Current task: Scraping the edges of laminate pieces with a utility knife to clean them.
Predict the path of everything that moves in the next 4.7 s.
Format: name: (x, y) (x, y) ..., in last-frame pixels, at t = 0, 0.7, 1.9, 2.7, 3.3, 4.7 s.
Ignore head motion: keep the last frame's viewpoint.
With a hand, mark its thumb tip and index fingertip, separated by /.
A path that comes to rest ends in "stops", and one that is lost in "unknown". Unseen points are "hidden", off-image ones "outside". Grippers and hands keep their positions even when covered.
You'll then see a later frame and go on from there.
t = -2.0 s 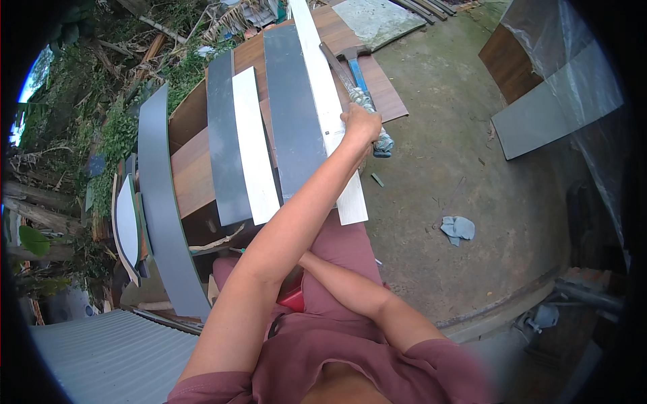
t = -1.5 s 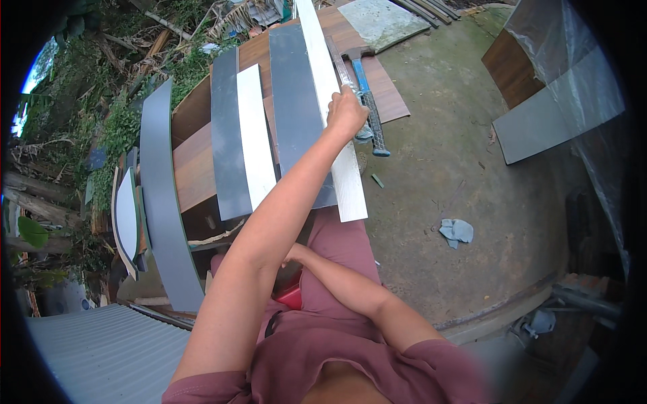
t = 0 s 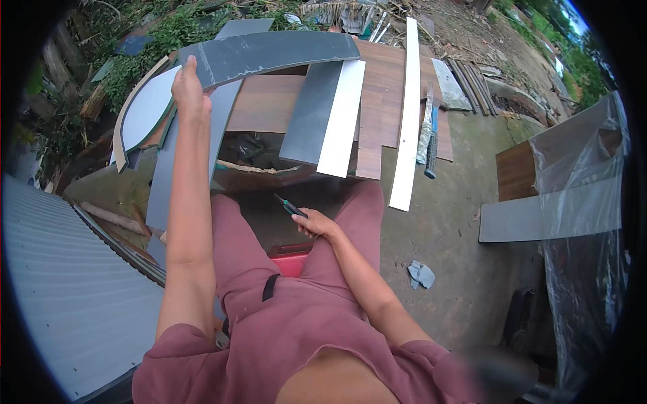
green and black utility knife: (291, 208) (235, 169) (167, 156) (231, 114) (225, 116) (227, 111)
wide dark gray laminate board: (271, 54) (118, 168) (126, 180) (127, 172) (118, 124) (143, 90)
left hand: (190, 58)/(198, 58) (35, 222)/(35, 202) (34, 258)/(30, 235) (33, 245)/(33, 225) unknown
right hand: (293, 216)/(294, 218) (253, 190)/(241, 163) (198, 177)/(179, 144) (243, 125)/(243, 112) (235, 131)/(235, 118) (228, 130)/(236, 110)

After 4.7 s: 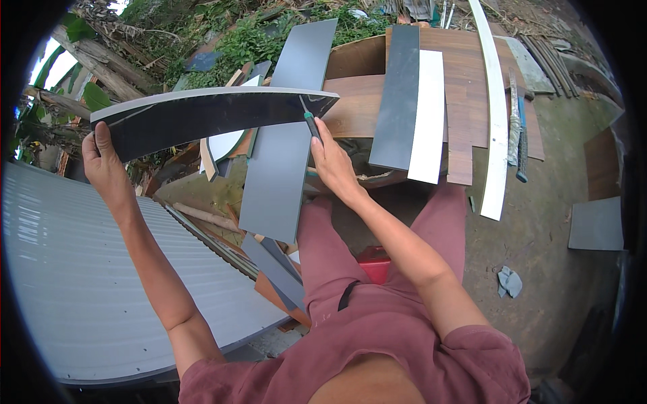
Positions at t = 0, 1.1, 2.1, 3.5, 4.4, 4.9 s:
green and black utility knife: (310, 121) (350, 116) (352, 132) (442, 204) (435, 200) (332, 192)
wide dark gray laminate board: (217, 113) (224, 144) (195, 248) (258, 291) stops
short white laminate board: (430, 115) (430, 115) (430, 115) (430, 115) (352, 118) (353, 146)
left hand: (99, 124)/(108, 125) (116, 187)/(126, 180) (177, 319)/(183, 311) (331, 212)/(343, 211) (295, 150)/(289, 139) (300, 191)/(292, 177)
right hand: (314, 140)/(319, 119) (358, 109)/(350, 116) (357, 123)/(350, 133) (458, 201)/(426, 190) (452, 201)/(425, 193) (354, 219)/(341, 187)

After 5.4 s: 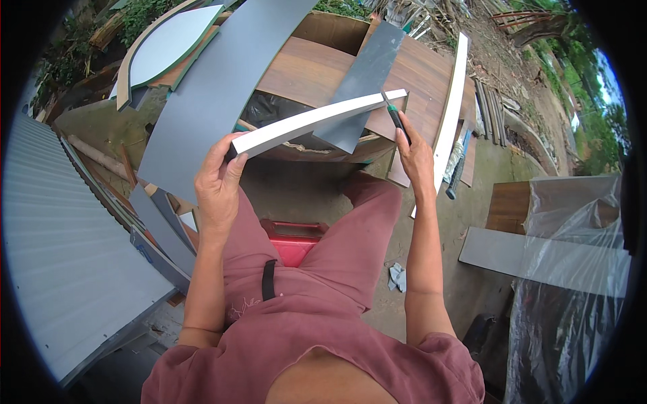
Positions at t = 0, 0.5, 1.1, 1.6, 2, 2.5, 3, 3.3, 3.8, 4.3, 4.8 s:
green and black utility knife: (394, 114) (396, 120) (286, 201) (313, 168) (344, 122) (370, 81) (345, 81) (333, 95) (285, 142) (331, 138) (330, 146)
short white laminate board: (315, 120) (303, 134) (303, 139) (301, 139) (298, 137) (293, 134) (287, 135) (279, 139) (255, 148) (111, 186) (145, 263)
left hand: (243, 153)/(238, 133) (231, 169)/(230, 155) (240, 194)/(258, 182) (242, 201)/(258, 188) (242, 200)/(256, 191) (242, 199)/(249, 202) (239, 201)/(253, 192) (232, 198)/(250, 187) (226, 195)/(239, 191) (114, 254)/(124, 236) (162, 287)/(163, 277)
right hand: (398, 129)/(402, 113) (396, 137)/(405, 122) (304, 228)/(294, 201) (333, 191)/(321, 167) (361, 138)/(356, 115) (376, 95)/(377, 78) (351, 101)/(349, 82) (342, 111)/(345, 89) (295, 163)/(295, 137) (331, 154)/(337, 132) (330, 162)/(335, 141)

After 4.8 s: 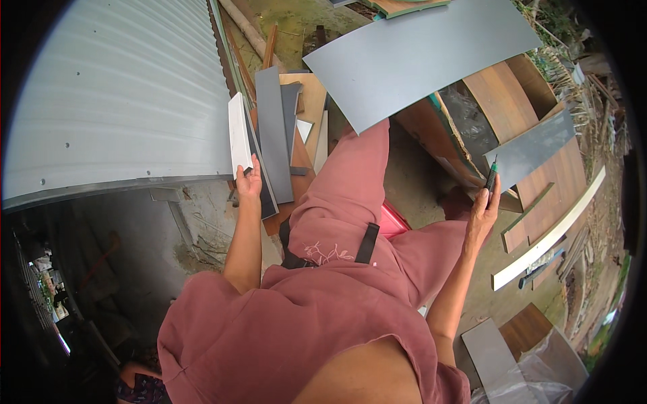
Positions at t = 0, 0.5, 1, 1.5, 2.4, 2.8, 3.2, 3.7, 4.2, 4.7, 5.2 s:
green and black utility knife: (492, 176) (482, 178) (490, 211) (489, 214) (521, 191) (499, 175) (525, 167) (532, 152) (547, 148) (550, 142) (529, 149)
short white laminate board: (240, 134) (243, 156) (280, 155) stops
narrow dark gray laminate board: (533, 147) (533, 147) (533, 147) (538, 145) (536, 133) (529, 137) (519, 138) (472, 130) (491, 119) (490, 118) (468, 123)
left hand: (237, 165)/(244, 157) (264, 176)/(270, 175) (470, 160)/(467, 162) (493, 145)/(481, 152) (476, 125)/(469, 105) (464, 146)/(468, 124) (451, 150)/(453, 127) (414, 142)/(406, 123) (351, 116)/(347, 100) (350, 121)/(344, 108) (355, 137)/(346, 118)
right hand: (485, 188)/(497, 176) (476, 194)/(483, 181) (494, 223)/(490, 202) (492, 226)/(491, 204) (510, 218)/(521, 197) (488, 211)/(509, 183) (518, 191)/(533, 173) (532, 174)/(541, 158) (544, 164)/(550, 154) (549, 157)/(554, 148) (525, 166)/(534, 157)

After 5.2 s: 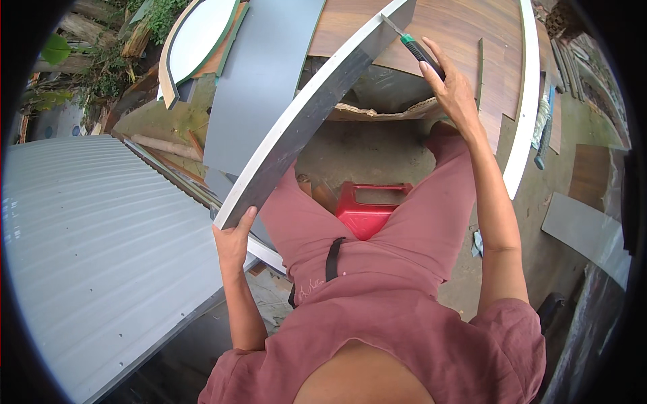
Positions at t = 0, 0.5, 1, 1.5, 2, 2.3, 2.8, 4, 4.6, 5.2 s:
green and black utility knife: (410, 43) (310, 210) (328, 158) (354, 99) (348, 81) (360, 52) (366, 28) (173, 264) (332, 59) (393, 12)
narrow dark gray laminate board: (308, 109) (294, 131) (293, 135) (298, 114) (285, 118) (278, 123) (267, 116) (232, 140) (238, 125) (245, 107)
left hand: (253, 207)/(243, 194) (240, 203)/(250, 192) (243, 212)/(251, 203) (239, 218)/(248, 207) (219, 227)/(226, 225) (199, 232)/(208, 230) (185, 230)/(195, 227) (178, 250)/(163, 231) (168, 242)/(154, 222) (157, 244)/(145, 224)
right hand: (421, 64)/(426, 43) (331, 236)/(320, 201) (339, 190)/(337, 151) (362, 131)/(366, 94) (357, 117)/(362, 79) (362, 82)/(373, 53) (371, 44)/(379, 29) (260, 292)/(190, 250) (369, 89)/(353, 52) (411, 25)/(408, 18)

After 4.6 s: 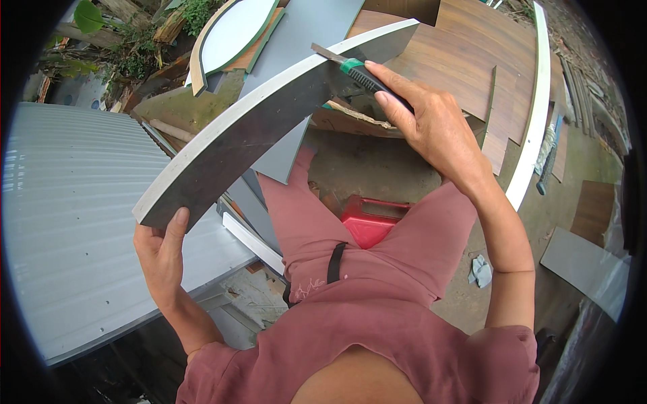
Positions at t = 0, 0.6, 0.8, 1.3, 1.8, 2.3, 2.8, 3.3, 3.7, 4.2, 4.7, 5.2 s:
green and black utility knife: (356, 70) (413, 36) (424, 32) (428, 49) (428, 62) (434, 51) (428, 59) (428, 68) (252, 187) (310, 118) (386, 57) (414, 38)
narrow dark gray laminate board: (265, 116) (272, 103) (270, 104) (279, 102) (281, 101) (279, 100) (278, 100) (280, 103) (277, 118) (273, 125) (276, 115) (276, 112)
left hand: (181, 210)/(170, 190) (170, 211)/(161, 192) (168, 213)/(159, 197) (184, 202)/(178, 187) (185, 195)/(179, 180) unknown
right hand: (384, 98)/(374, 66) (428, 49)/(426, 42) (434, 42)/(431, 31) (438, 42)/(433, 51) (434, 54)/(430, 63) (439, 42)/(435, 53) (435, 51)/(430, 60) (436, 65)/(431, 73) (302, 217)/(262, 175) (342, 159)/(325, 114) (405, 76)/(402, 53) (425, 49)/(423, 35)

